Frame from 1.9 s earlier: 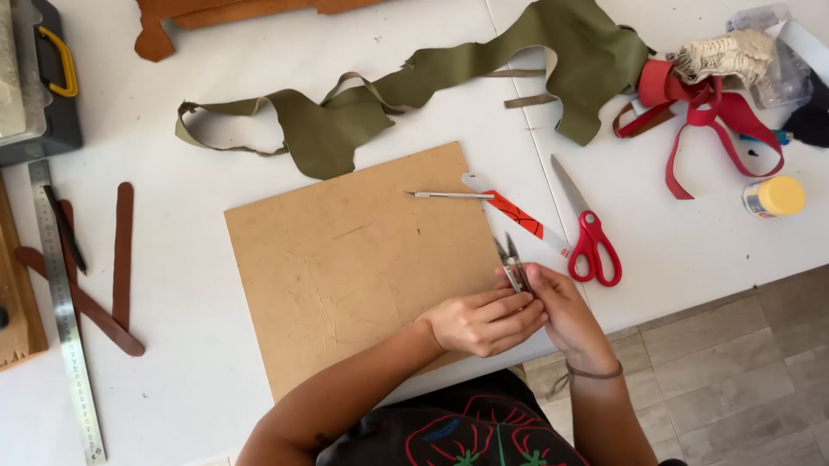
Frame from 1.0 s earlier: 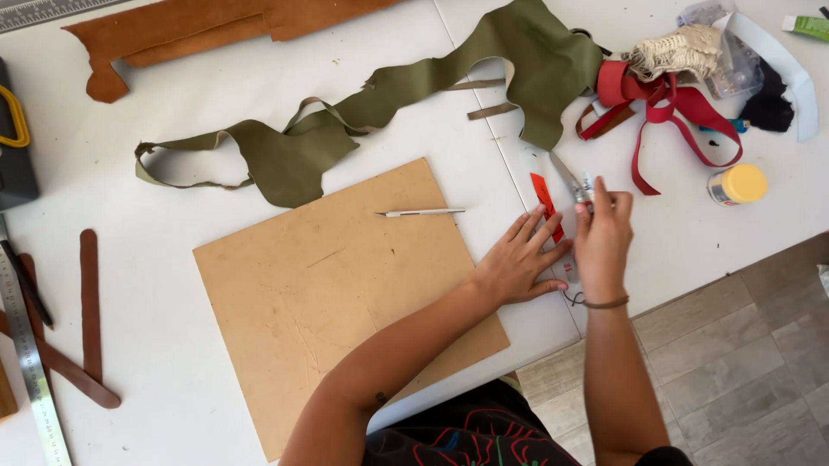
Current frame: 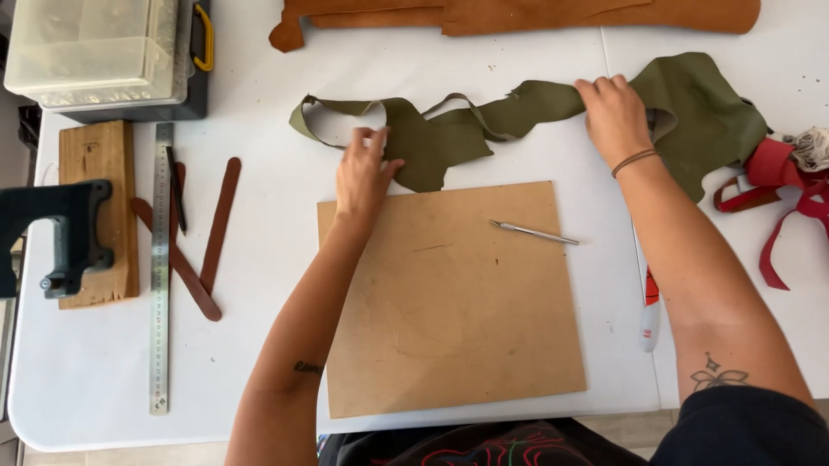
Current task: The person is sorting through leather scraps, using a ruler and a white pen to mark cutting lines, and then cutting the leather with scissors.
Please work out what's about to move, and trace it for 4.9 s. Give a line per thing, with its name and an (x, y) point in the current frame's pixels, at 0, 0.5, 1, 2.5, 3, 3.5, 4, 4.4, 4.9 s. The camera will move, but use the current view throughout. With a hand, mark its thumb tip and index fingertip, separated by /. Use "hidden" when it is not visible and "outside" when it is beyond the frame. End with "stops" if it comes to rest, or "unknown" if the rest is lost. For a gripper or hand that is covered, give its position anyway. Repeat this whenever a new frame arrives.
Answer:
long olive green leather scrap: (525, 107) (517, 53) (543, 160) (424, 196) (406, 201) (523, 240) (496, 208) (499, 203) (515, 201)
silver craft knife: (534, 232) (534, 232) (534, 232) (456, 99) (464, 102) stops
left hand: (396, 163)/(385, 131) (382, 108)/(373, 124) (344, 173)/(333, 158) (247, 317)/(247, 300) (275, 326)/(249, 303) (302, 304)/(275, 271) (387, 350)/(383, 318) (410, 345)/(391, 308) (411, 315)/(384, 268)
right hand: (607, 108)/(579, 84) (665, 35)/outside (617, 135)/(586, 87) (473, 98)/(471, 100) (351, 240)/(326, 234) (632, 184)/(619, 167) (479, 332)/(469, 292) (444, 345)/(449, 295) (457, 342)/(470, 294)

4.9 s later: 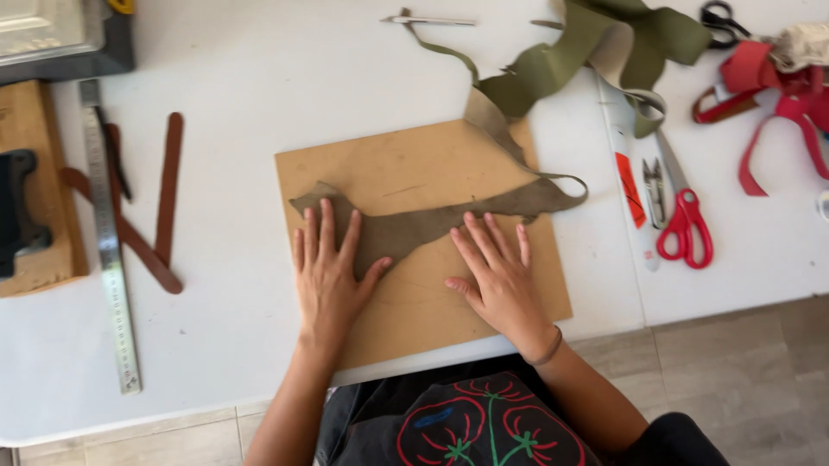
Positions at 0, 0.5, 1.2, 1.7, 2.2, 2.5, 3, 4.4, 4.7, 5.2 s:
gray and orange strip template: (631, 192) (621, 165) (381, 222) (378, 223) (384, 221) (378, 224) (378, 225) (448, 200) (455, 198) (421, 197)
long olive green leather scrap: (490, 122) (486, 115) (486, 115) (486, 115) (486, 115) (486, 115) (486, 115) (492, 112) (502, 108) (491, 110)
left hand: (392, 260)/(358, 214) (384, 239)/(352, 186) (378, 304)/(344, 268) (380, 272)/(353, 246) (425, 271)/(396, 227) (427, 272)/(384, 227) (417, 269)/(376, 229) (431, 220)/(431, 197) (428, 216)/(425, 205) (419, 224)/(421, 210)
right hand: (443, 282)/(452, 231) (618, 188)/(629, 175) (387, 222)/(376, 209) (392, 251)/(374, 244) (451, 215)/(450, 195) (449, 213)/(449, 197) (452, 209)/(450, 196) (492, 194)/(489, 188) (520, 208)/(526, 159) (473, 200)/(470, 176)

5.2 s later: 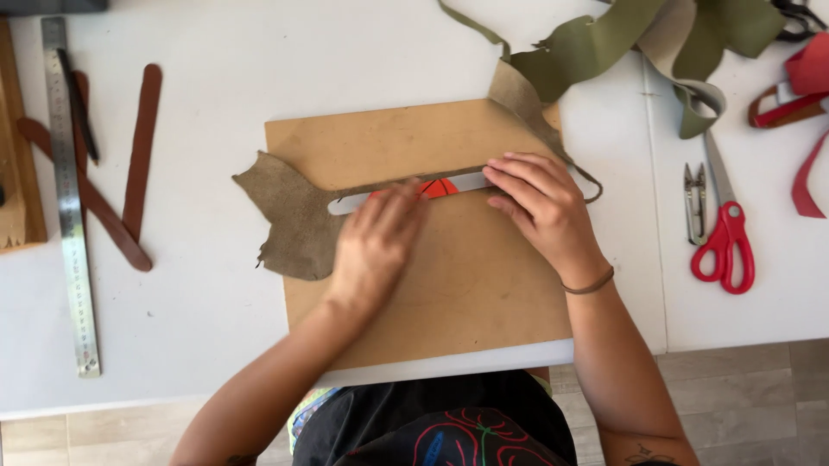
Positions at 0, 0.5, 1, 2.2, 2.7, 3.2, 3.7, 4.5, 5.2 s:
gray and orange strip template: (425, 190) (411, 185) (408, 185) (409, 186) (421, 183) (446, 179) (439, 176) (444, 178) (373, 181)
left hand: (420, 220)/(425, 205) (443, 239)/(432, 180) (434, 244)/(413, 190) (441, 256)/(415, 194) (454, 248)/(427, 191) (477, 252)/(450, 188) (474, 247)/(442, 183) (455, 251)/(441, 189) (258, 156)/(263, 166)
right hand: (485, 199)/(484, 170) (474, 179)/(471, 164) (466, 179)/(466, 162) (471, 183)/(470, 167) (511, 188)/(510, 144) (532, 173)/(529, 146) (497, 177)/(500, 160) (497, 174)/(498, 161) (429, 223)/(434, 210)

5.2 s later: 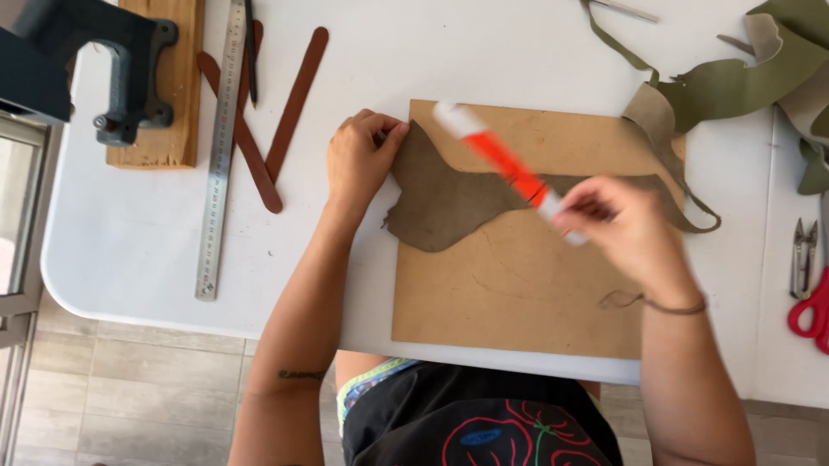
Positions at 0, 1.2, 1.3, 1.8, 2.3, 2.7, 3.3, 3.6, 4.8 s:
gray and orange strip template: (510, 170) (480, 203) stops
left hand: (401, 127)/(399, 138) (500, 265)/(491, 222) (520, 276)/(494, 218) (528, 265)/(496, 209) (531, 262)/(494, 208) (520, 254)/(501, 209) (524, 255)/(504, 208) (527, 255)/(504, 207) (540, 267)/(514, 203)
right hand: (558, 218)/(566, 206) (557, 184)/(560, 163) (562, 195)/(571, 168) (557, 197)/(557, 190) (556, 191)/(552, 190) (567, 190)/(565, 174) (572, 194)/(568, 184) (562, 195)/(559, 181) (548, 230)/(543, 204)

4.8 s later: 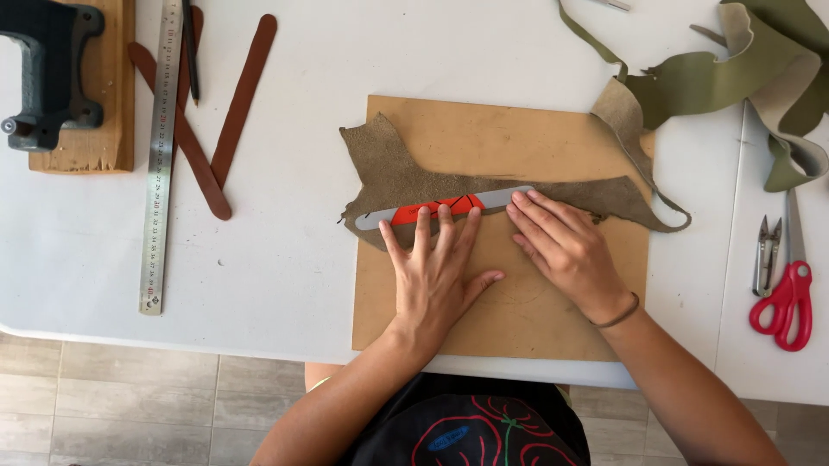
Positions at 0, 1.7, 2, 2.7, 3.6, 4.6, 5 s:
long olive green leather scrap: (619, 114) (620, 115) (638, 111) (617, 111) stops
black pen with white end: (190, 49) (190, 49) (190, 49) (190, 49) (297, 20) (386, 194) (386, 194)
left hand: (504, 273)/(476, 207) (510, 272)/(482, 212) (508, 272)/(482, 213) (512, 272)/(476, 202) (505, 276)/(465, 210) (507, 290)/(470, 217) (506, 290)/(470, 217)
right hand: (511, 235)/(507, 208) outside (742, 33)/outside (547, 66)/(582, 87) (251, 59)/(264, 71) (366, 218)/(362, 211) (364, 216)/(361, 210)

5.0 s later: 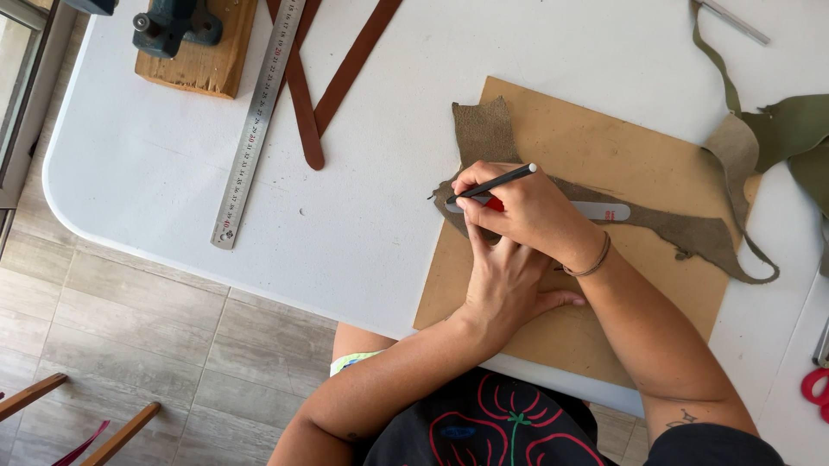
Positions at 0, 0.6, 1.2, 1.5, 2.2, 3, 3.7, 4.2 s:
black pen with white end: (494, 183) (506, 175) (541, 171) (565, 172) (618, 180) (674, 191) (693, 201) (693, 211)
left hand: (583, 305)/(562, 224) (586, 307)/(564, 220) (584, 306)/(567, 215) (585, 305)/(568, 215) (587, 300)/(570, 213) (607, 293)/(580, 205) (624, 289)/(607, 209) (564, 224)/(606, 209)
right hand: (463, 199)/(462, 193) (477, 192)/(476, 184) (511, 191)/(516, 185) (532, 191)/(537, 185) (577, 194)/(584, 189) (631, 200)/(635, 197) (652, 205)/(657, 201) (661, 212)/(666, 207)

